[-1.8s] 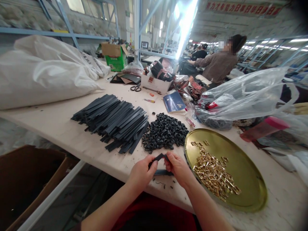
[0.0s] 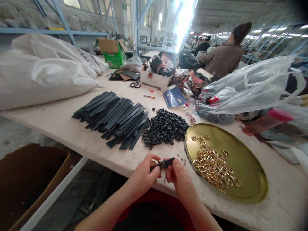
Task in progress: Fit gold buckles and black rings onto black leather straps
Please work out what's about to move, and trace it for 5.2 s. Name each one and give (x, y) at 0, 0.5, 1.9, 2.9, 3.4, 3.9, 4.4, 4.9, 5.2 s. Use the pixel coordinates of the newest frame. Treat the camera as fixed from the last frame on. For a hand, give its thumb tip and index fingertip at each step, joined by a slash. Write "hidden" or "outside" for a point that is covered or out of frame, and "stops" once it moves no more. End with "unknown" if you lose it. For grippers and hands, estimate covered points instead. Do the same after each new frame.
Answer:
black leather strap with gold buckle: (162, 165) (161, 175) (164, 163) (154, 159) (153, 162) stops
black leather strap: hidden hidden hidden (189, 170) (155, 170) (158, 176) (158, 175) (154, 191) (152, 194)
black ring: (164, 164) (168, 179) hidden hidden hidden hidden hidden hidden hidden
black ring: hidden hidden hidden hidden (173, 144) (172, 151) (173, 161) (172, 164) (170, 165)
left hand: (159, 167)/(160, 161) (163, 177)/(159, 176) (162, 164)/(163, 154) (150, 158)/(150, 156) (154, 154)/(156, 155) (159, 161)/(163, 160) (163, 176)/(167, 180) (163, 180)/(169, 180) (163, 179)/(168, 181)
right hand: (172, 160)/(164, 163) (170, 176)/(168, 182) (167, 163)/(164, 163) (174, 163)/(174, 163) (171, 144)/(173, 143) (172, 150)/(168, 150) (175, 160)/(166, 159) (174, 162)/(167, 161) (171, 164)/(166, 162)

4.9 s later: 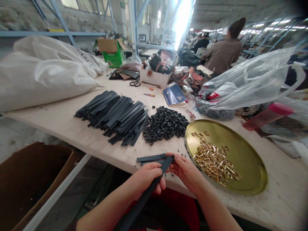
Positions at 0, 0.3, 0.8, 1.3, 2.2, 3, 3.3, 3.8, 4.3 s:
black leather strap: (155, 183) (153, 186) (166, 169) (165, 165) (178, 159) (173, 170) (173, 168) (171, 170) (166, 162)
gold buckle: hidden hidden hidden (198, 152) (186, 152) (177, 167) (171, 168) (169, 169) (164, 162)
left hand: (163, 172)/(169, 173) (163, 172)/(168, 174) (164, 172)/(164, 179) (166, 166)/(165, 166) (180, 158)/(178, 163) (174, 172)/(172, 176) (175, 171)/(171, 176) (172, 171)/(166, 177) (167, 166)/(163, 164)
right hand: (174, 156)/(167, 156) (171, 157)/(166, 157) (167, 169)/(166, 167) (196, 153)/(194, 153) (188, 155)/(188, 157) (180, 166)/(180, 163) (175, 168)/(172, 170) (174, 170)/(172, 171) (173, 155)/(168, 161)

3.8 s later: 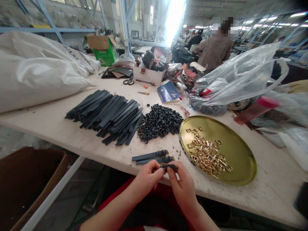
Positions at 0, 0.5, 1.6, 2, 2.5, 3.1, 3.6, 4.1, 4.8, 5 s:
black leather strap: (165, 167) (160, 160) (158, 151) (159, 160) (157, 162) (157, 163) (161, 172) (159, 169) (161, 171) (164, 177)
gold buckle: (163, 167) (158, 160) hidden hidden hidden (156, 163) (161, 169) (164, 166) (169, 162) (174, 171)
black ring: hidden hidden (165, 149) (164, 158) (160, 163) (160, 162) (165, 172) (164, 169) (166, 166) (170, 172)
left hand: (165, 168)/(160, 175) (161, 164)/(157, 161) (156, 152)/(156, 156) (158, 164)/(156, 169) (157, 165)/(158, 169) (156, 165)/(156, 162) (162, 172)/(162, 167) (161, 173)/(164, 171) (162, 177)/(166, 173) (165, 184)/(170, 181)
right hand: (168, 167)/(166, 169) (167, 152)/(163, 158) (166, 147)/(167, 151) (166, 157)/(167, 156) (162, 160)/(160, 161) (171, 156)/(162, 160) (166, 167)/(161, 168) (166, 163)/(166, 169) (165, 167)/(168, 160) (166, 172)/(167, 170)

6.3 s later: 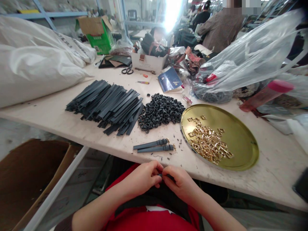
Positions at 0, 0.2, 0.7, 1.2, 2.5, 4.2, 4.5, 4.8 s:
black leather strap with gold buckle: (151, 144) (151, 144) (151, 144) (151, 144) (157, 145) hidden hidden hidden
black leather strap: (161, 176) (162, 178) (163, 179) (163, 175) (162, 146) hidden hidden hidden
black leather strap: hidden hidden hidden hidden hidden (112, 98) (154, 144) (163, 139)
left hand: (160, 180)/(164, 176) (161, 182)/(165, 176) (159, 181)/(166, 176) (161, 180)/(159, 188) (152, 144)/(153, 143) (112, 98)/(113, 100) (136, 127)/(143, 127) (155, 119)/(159, 121)
right hand: (164, 177)/(163, 182) (165, 179)/(163, 181) (168, 178)/(163, 175) (168, 176)/(163, 170) (170, 146)/(168, 136) unknown

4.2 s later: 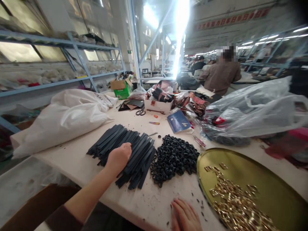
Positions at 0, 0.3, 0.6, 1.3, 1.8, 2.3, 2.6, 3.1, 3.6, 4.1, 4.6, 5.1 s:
black leather strap: (131, 149) (174, 218) (184, 209) (167, 199) (170, 222) (177, 202) (182, 212) (181, 197) (185, 198) (178, 191) (183, 205) (182, 205)
black ring: hidden hidden hidden (185, 163) (183, 185) (186, 194) (184, 209) hidden hidden hidden hidden hidden
gold buckle: hidden hidden hidden hidden hidden (209, 168) (209, 168) (209, 168) (206, 169) (185, 200) (183, 206) (181, 208)
left hand: (131, 150)/(131, 150) (153, 188)/(159, 187) (172, 179)/(176, 178) (168, 179)/(172, 180) (176, 206)/(182, 192) (178, 203)/(183, 213) (181, 212)/(184, 224) (182, 199)/(183, 206) (183, 200)/(183, 208) (182, 198)/(181, 202) (180, 211)/(180, 222) (182, 209)/(181, 217)

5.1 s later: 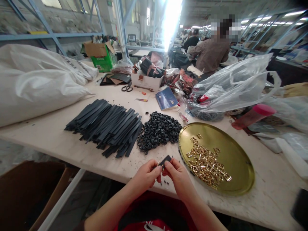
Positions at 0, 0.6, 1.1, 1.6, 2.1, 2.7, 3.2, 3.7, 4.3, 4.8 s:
black leather strap: (163, 164) (163, 168) (163, 169) (162, 169) (160, 163) (152, 151) (157, 157) (158, 165) (156, 168) (163, 172)
gold buckle: (161, 166) (161, 168) (161, 171) (160, 171) (157, 164) hidden hidden hidden (156, 167) (174, 168)
black ring: hidden hidden hidden hidden hidden (160, 141) (164, 155) (162, 163) (162, 170) (169, 168)
left hand: (162, 166)/(161, 172) (162, 170)/(160, 177) (161, 171)/(160, 178) (160, 172)/(159, 178) (161, 166)/(157, 168) (151, 152)/(152, 154) (157, 158)/(158, 162) (160, 167)/(161, 163) (158, 169)/(154, 167) (162, 178)/(163, 174)
right hand: (165, 162)/(164, 167) (163, 168)/(165, 170) (164, 167)/(163, 169) (163, 168)/(163, 171) (161, 164)/(161, 168) (159, 143)/(160, 142) (166, 153)/(165, 158) (163, 161)/(162, 161) (161, 166)/(158, 170) (165, 167)/(167, 166)

